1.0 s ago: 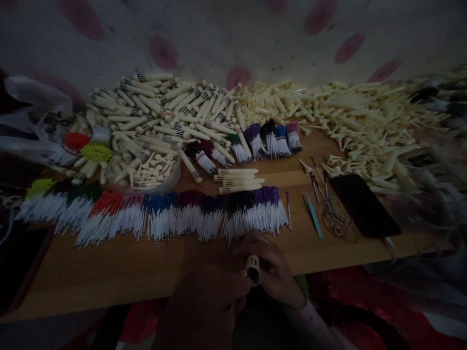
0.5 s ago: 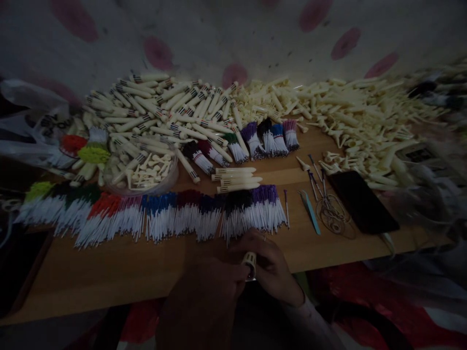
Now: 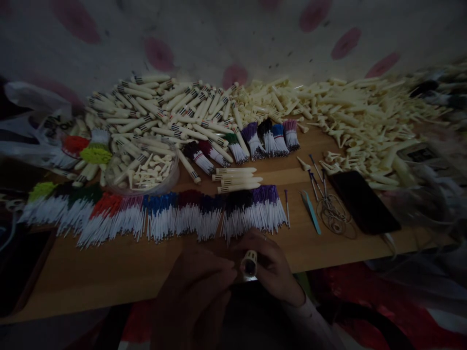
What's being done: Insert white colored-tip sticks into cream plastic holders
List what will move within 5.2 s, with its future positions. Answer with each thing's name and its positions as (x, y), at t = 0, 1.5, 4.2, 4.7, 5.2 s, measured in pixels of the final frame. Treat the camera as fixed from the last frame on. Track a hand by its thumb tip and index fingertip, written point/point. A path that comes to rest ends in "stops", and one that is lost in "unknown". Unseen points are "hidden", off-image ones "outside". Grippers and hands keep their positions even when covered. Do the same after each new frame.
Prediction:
cream plastic holder tube: (250, 264) (275, 279) (260, 272) (257, 271) (261, 268)
left hand: (224, 283)/(233, 274) (113, 214)/(112, 217) unknown
right hand: (242, 259)/(230, 252) (238, 263)/(241, 266) (238, 262)/(247, 275) (234, 264)/(243, 276) (240, 264)/(245, 273)

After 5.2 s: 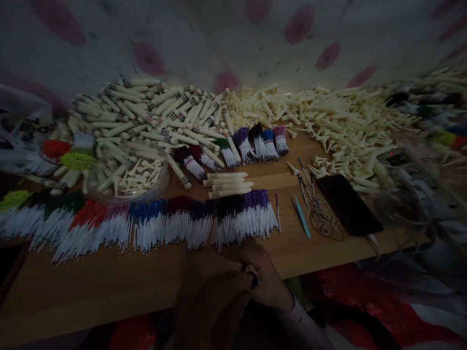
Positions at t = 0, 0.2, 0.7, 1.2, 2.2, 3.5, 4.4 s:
cream plastic holder tube: (251, 275) (251, 273) (237, 255) (234, 253) (230, 174) (226, 135) (235, 115)
teal tweezers: (301, 217) (301, 217) (301, 217) (297, 204) hidden (261, 107) (273, 114)
right hand: (230, 273)/(235, 282) (231, 269)/(237, 281) (259, 273)/(255, 251) (293, 208)/(298, 208) unknown

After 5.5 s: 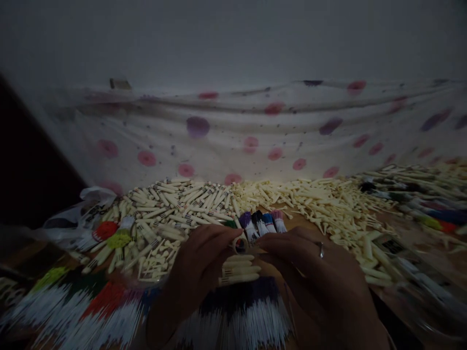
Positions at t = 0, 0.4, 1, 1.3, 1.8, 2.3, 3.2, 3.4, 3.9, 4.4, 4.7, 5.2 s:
cream plastic holder tube: (239, 244) (240, 247) (243, 251) (245, 252) (246, 257) (240, 269) (241, 277) (242, 280) (238, 269) (238, 264) (237, 264) (243, 262)
teal tweezers: (255, 250) (255, 253) (257, 258) (260, 259) (263, 262) (256, 273) (260, 280) (259, 281) (259, 278) (256, 272) (254, 272) (261, 269)
left hand: (232, 248)/(245, 234) (232, 248)/(242, 237) (233, 250)/(243, 240) (232, 254)/(247, 241) (226, 258)/(242, 251) (235, 266)/(243, 263) (231, 274)/(243, 268) (233, 276)/(244, 269) (235, 271)/(236, 260) (236, 269)/(232, 259) (234, 270)/(230, 259) (235, 262)/(241, 254)
right hand: (274, 252)/(260, 251) (275, 252)/(256, 256) (272, 256)/(256, 264) (276, 256)/(255, 260) (279, 255)/(260, 266) (271, 271)/(249, 278) (275, 274)/(255, 290) (271, 274)/(249, 288) (278, 264)/(262, 283) (273, 270)/(254, 281) (271, 271)/(255, 284) (282, 259)/(264, 274)

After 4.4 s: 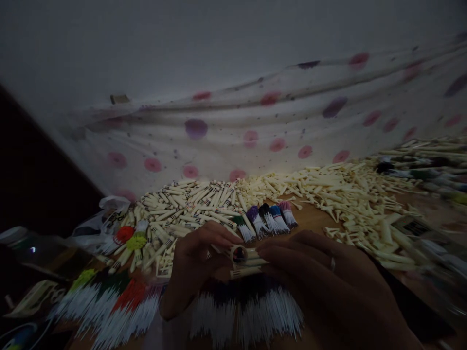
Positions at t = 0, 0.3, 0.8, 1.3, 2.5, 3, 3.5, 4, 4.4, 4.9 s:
cream plastic holder tube: (237, 254) (236, 254) (243, 252) (241, 263) (236, 269) (234, 260) (237, 258) (243, 270) (239, 266) (237, 257)
left hand: (237, 259)/(231, 249) (233, 259)/(229, 250) (236, 253)/(240, 245) (236, 262)/(242, 255) (233, 269)/(240, 260) (226, 256)/(227, 253) (232, 262)/(228, 254) (236, 263)/(246, 257) (235, 265)/(240, 255) (237, 261)/(234, 250)
right hand: (270, 258)/(252, 268) (269, 258)/(255, 271) (278, 246)/(263, 261) (270, 260)/(244, 259) (263, 274)/(239, 263) (276, 255)/(267, 276) (268, 264)/(262, 282) (271, 269)/(253, 276) (268, 275)/(255, 278) (279, 266)/(263, 265)

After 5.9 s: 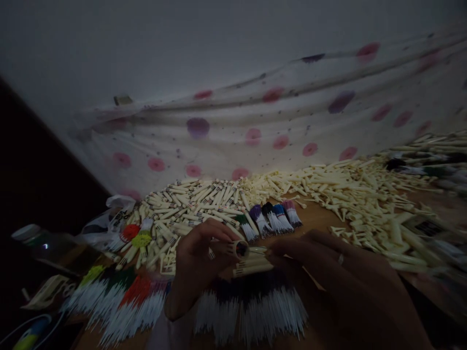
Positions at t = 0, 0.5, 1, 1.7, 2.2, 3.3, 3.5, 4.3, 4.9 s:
cream plastic holder tube: (236, 249) (240, 244) (244, 243) (239, 248) (240, 253) (242, 258) (240, 253) (238, 255) (237, 258)
teal tweezers: (259, 250) (261, 245) (261, 249) (255, 252) (257, 260) (259, 261) (257, 257) (258, 265) (252, 268)
left hand: (243, 258)/(230, 245) (238, 246)/(241, 238) (237, 247)/(246, 234) (239, 249)/(245, 237) (242, 253)/(246, 242) (245, 259)/(249, 246) (242, 251)/(247, 241) (240, 252)/(238, 248) (237, 250)/(234, 249)
right hand: (287, 250)/(267, 255) (285, 249)/(268, 252) (275, 253)/(266, 244) (270, 255)/(253, 264) (272, 255)/(265, 279) (278, 266)/(262, 264) (280, 262)/(264, 264) (280, 266)/(264, 280) (268, 255)/(276, 292)

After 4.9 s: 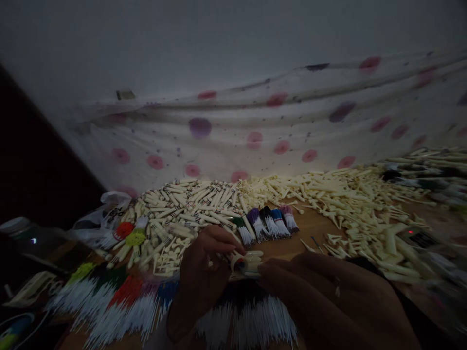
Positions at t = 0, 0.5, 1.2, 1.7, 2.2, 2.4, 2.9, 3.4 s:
cream plastic holder tube: (236, 262) (241, 265) (241, 262) (236, 257) (245, 262) (243, 263) (238, 259) (237, 256)
teal tweezers: (252, 274) (257, 275) (260, 271) (258, 267) (260, 272) (260, 272) (257, 270) (256, 263)
left hand: (236, 254)/(234, 254) (243, 260)/(236, 257) (238, 257)/(232, 256) (232, 251)/(230, 254) (241, 260)/(244, 254) (240, 259)/(238, 258) (234, 253)/(228, 255) (237, 250)/(229, 252)
right hand: (269, 262)/(275, 300) (273, 282)/(262, 286) (279, 282)/(264, 283) (282, 276)/(261, 276) (283, 273)/(277, 289) (286, 271)/(285, 298) (277, 273)/(272, 295) (281, 273)/(263, 270)

